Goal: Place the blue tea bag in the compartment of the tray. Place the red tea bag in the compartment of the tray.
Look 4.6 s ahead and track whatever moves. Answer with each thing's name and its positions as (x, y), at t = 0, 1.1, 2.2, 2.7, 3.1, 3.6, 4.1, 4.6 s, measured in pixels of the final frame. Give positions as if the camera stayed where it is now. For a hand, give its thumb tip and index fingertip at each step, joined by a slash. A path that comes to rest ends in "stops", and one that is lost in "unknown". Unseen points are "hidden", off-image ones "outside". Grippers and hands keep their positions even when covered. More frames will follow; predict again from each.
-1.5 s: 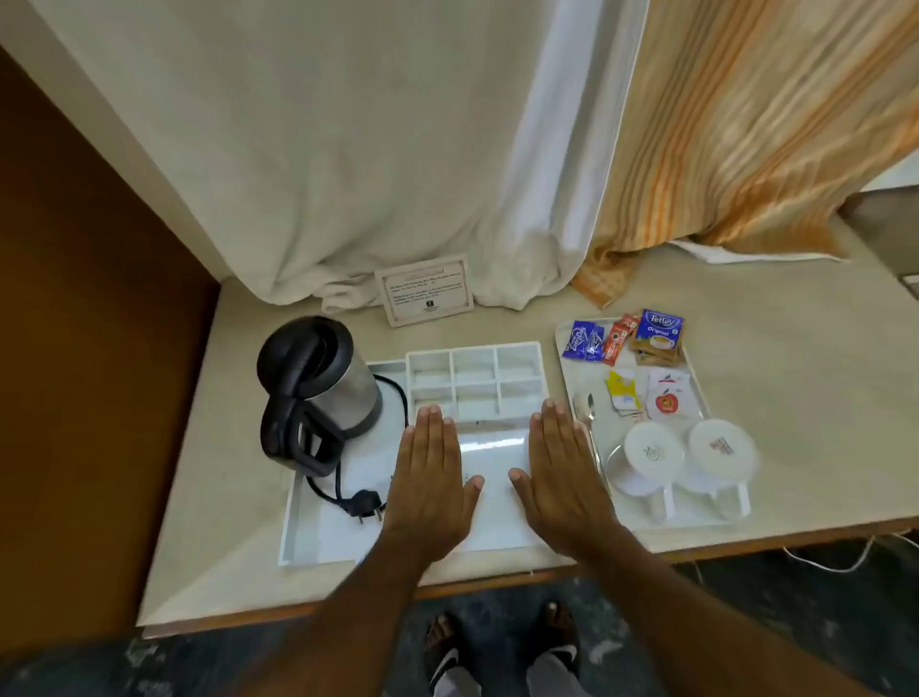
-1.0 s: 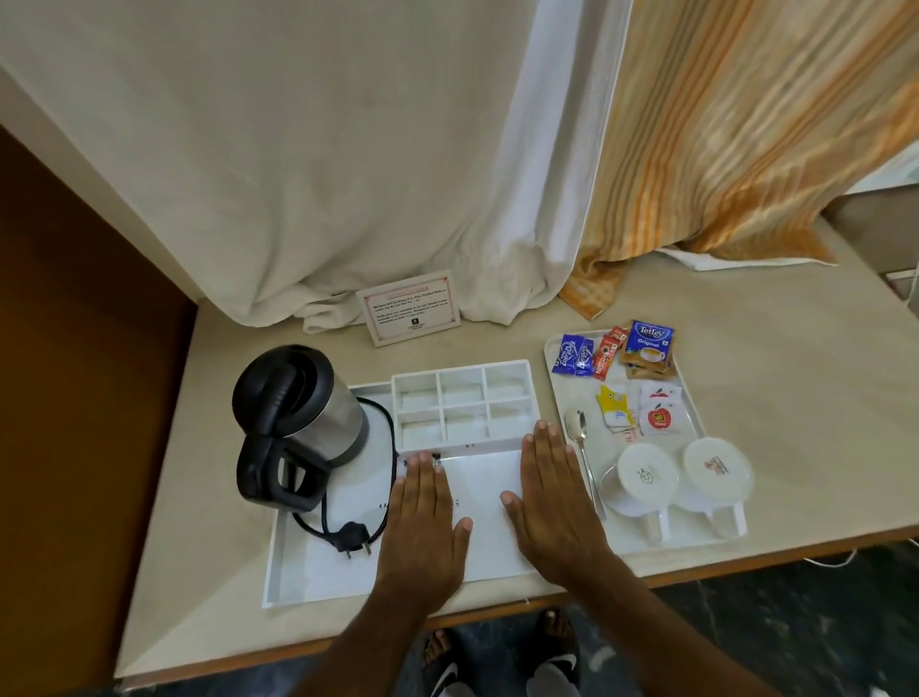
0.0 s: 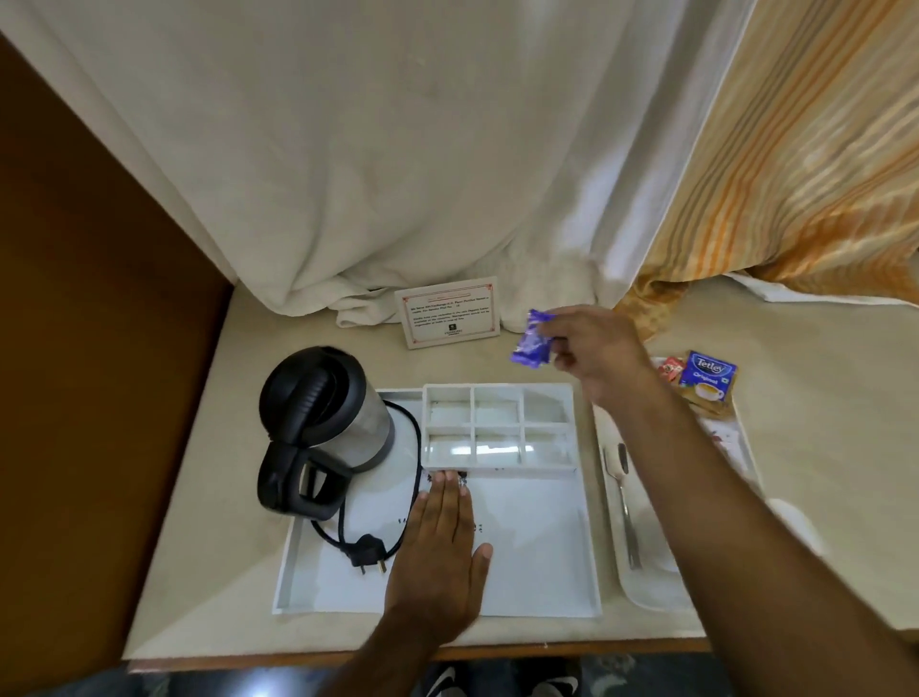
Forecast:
small blue-purple sachets: (533, 339) (456, 403) stops
red sachets: (671, 369) (619, 387) (603, 404) (608, 401) (608, 413) (607, 420) (597, 378) (500, 397)
right hand: (536, 335)/(542, 327) (633, 382)/(646, 378) (581, 398)/(611, 392) (604, 390)/(615, 389) (603, 405)/(611, 383) (602, 399)/(609, 400) (593, 360)/(595, 361) (498, 394)/(491, 376)

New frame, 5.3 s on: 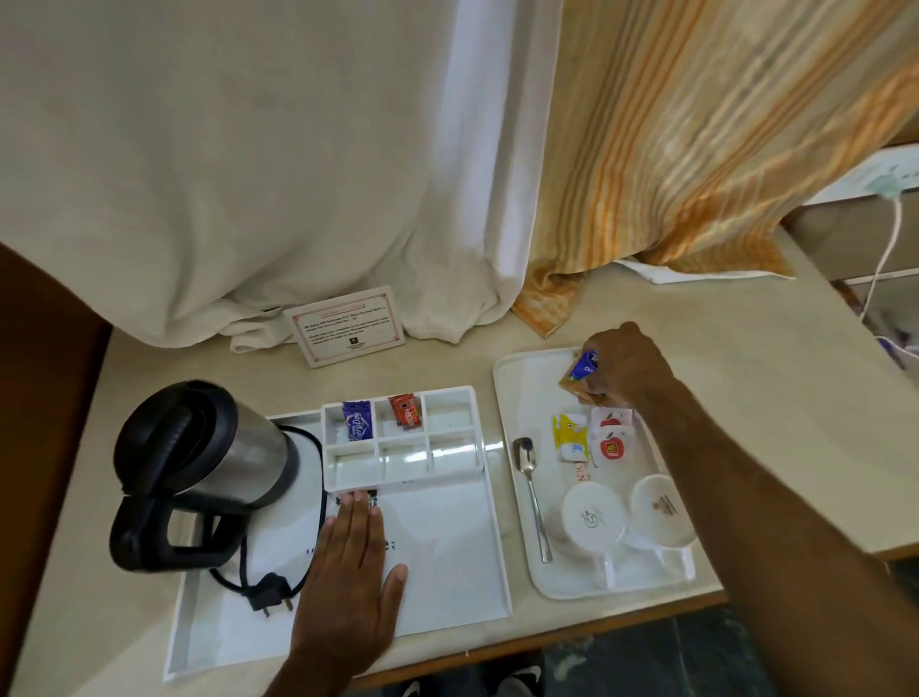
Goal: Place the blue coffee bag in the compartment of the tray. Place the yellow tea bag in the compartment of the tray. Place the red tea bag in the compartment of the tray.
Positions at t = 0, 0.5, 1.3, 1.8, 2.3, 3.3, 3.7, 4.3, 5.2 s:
blue and gold Tetley tea bags: (583, 372) (575, 380) (482, 355) (448, 384) (439, 398) (450, 409) stops
yellow sachets: (572, 435) (572, 435) (572, 435) (572, 435) (572, 435) (346, 456) (346, 463) stops
white sachets with red logo: (612, 438) (612, 438) (612, 438) (612, 438) (612, 438) (612, 438) (612, 438) (606, 443) (391, 461)
right hand: (586, 386)/(590, 354) (564, 397)/(596, 364) (477, 379)/(482, 360) (457, 402)/(440, 367) (432, 400)/(447, 366) (362, 457)/(346, 445) (357, 447)/(346, 416) (620, 463)/(595, 430) (410, 465)/(398, 456)

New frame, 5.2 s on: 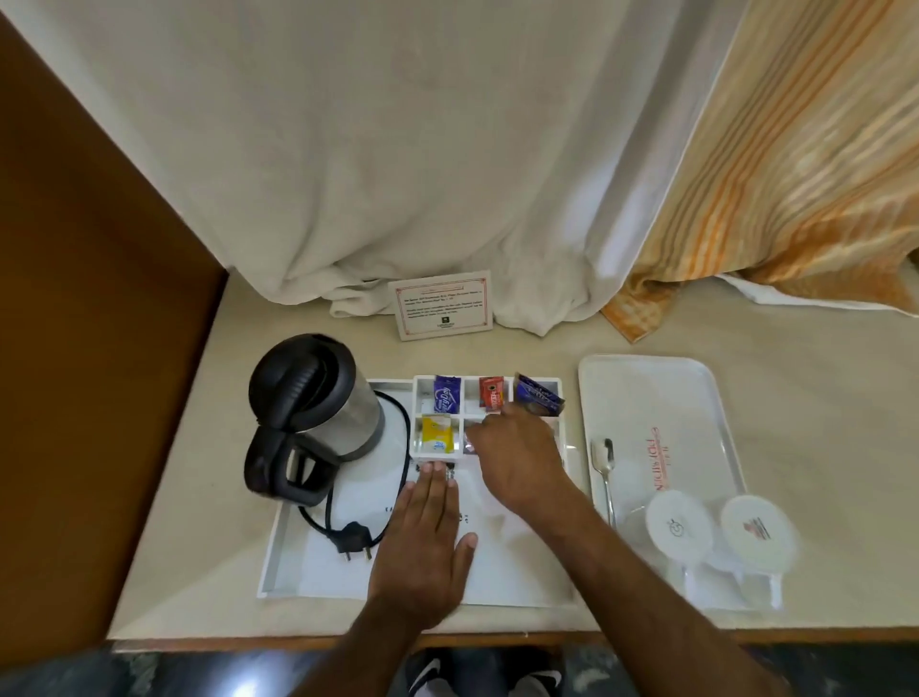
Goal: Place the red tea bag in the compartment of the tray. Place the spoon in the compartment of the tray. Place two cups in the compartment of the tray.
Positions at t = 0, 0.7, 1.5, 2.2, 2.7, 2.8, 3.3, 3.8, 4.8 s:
metal spoon: (607, 492) (609, 493) (552, 543) (545, 502) (549, 519) stops
white cup with green logo: (673, 529) (673, 529) (673, 529) (673, 529) (673, 529) (673, 529) (625, 520) (440, 502) (440, 506)
white cup with red logo: (754, 535) (754, 535) (754, 535) (754, 535) (754, 535) (754, 535) (728, 510) (504, 505) (511, 512)
left hand: (472, 533)/(451, 482) (474, 533)/(450, 476) (474, 533)/(451, 477) (474, 534)/(447, 476) (640, 594)/(591, 490) (706, 585)/(648, 473) (676, 557)/(626, 464) (476, 539)/(440, 451) (270, 495)/(274, 496)
right hand: (492, 445)/(478, 435) (601, 459)/(610, 442) (548, 474)/(546, 470) (539, 508)/(553, 497) (759, 595)/(821, 547) (747, 562)/(827, 496) (695, 557)/(736, 480) (479, 559)/(501, 464) (553, 481)/(562, 478)

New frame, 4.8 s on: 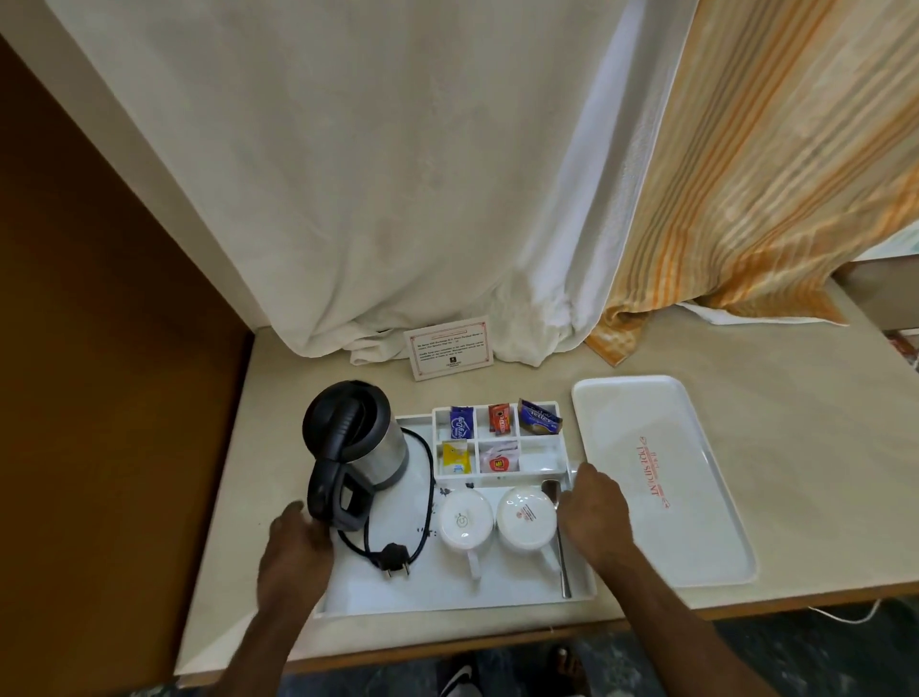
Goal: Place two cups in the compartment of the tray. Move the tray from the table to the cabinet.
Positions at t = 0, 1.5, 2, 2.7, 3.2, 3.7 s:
small blue-purple sachets: (461, 421) (213, 641) outside outside outside outside
red sachets: (500, 418) (271, 577) outside outside outside outside
blue and gold Tetley tea bags: (540, 418) (317, 540) outside outside outside outside
yellow sachets: (455, 457) (246, 692) outside outside outside outside
white sachets with red logo: (500, 458) (309, 633) outside outside outside outside
metal spoon: (559, 535) (457, 670) outside outside outside outside
white cup with green logo: (465, 522) outside outside outside outside outside
white cup with red logo: (527, 520) (402, 670) outside outside outside outside
large white tray with compartments: (449, 510) outside outside outside outside outside
steel and black electric kettle: (355, 443) outside hidden hidden outside outside
left hand: (314, 526)/(317, 528) outside unknown
right hand: (560, 490)/(567, 487) (412, 557)/(414, 545) outside outside outside outside

